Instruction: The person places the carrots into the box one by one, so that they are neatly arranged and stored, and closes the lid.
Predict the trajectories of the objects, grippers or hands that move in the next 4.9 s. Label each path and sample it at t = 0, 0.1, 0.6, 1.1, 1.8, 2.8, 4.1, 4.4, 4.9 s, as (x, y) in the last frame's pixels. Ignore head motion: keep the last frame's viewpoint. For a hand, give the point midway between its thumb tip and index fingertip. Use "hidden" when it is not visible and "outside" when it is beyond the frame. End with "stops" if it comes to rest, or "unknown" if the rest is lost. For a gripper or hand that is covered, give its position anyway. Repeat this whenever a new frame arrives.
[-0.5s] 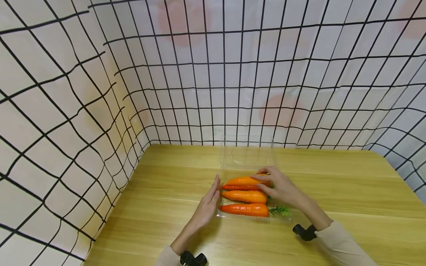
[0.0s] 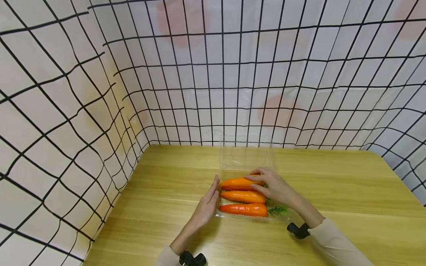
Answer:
left hand: (220, 181) (220, 181) (220, 181) (221, 181) (220, 181) (213, 170) (215, 148) (216, 147) (216, 142)
right hand: (250, 180) (249, 180) (249, 178) (260, 174) (277, 166) (287, 163) (280, 149) (280, 150) (283, 145)

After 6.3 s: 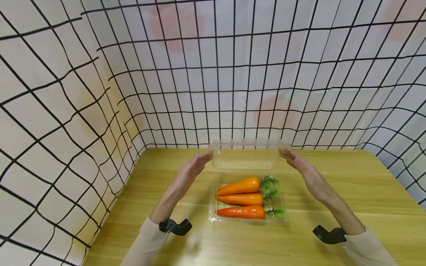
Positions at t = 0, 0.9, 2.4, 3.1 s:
clear plastic box with hinged lid: (247, 183) (247, 194) stops
left hand: (208, 153) (213, 176) (218, 194) (217, 197)
right hand: (291, 153) (290, 178) (283, 201) (283, 201)

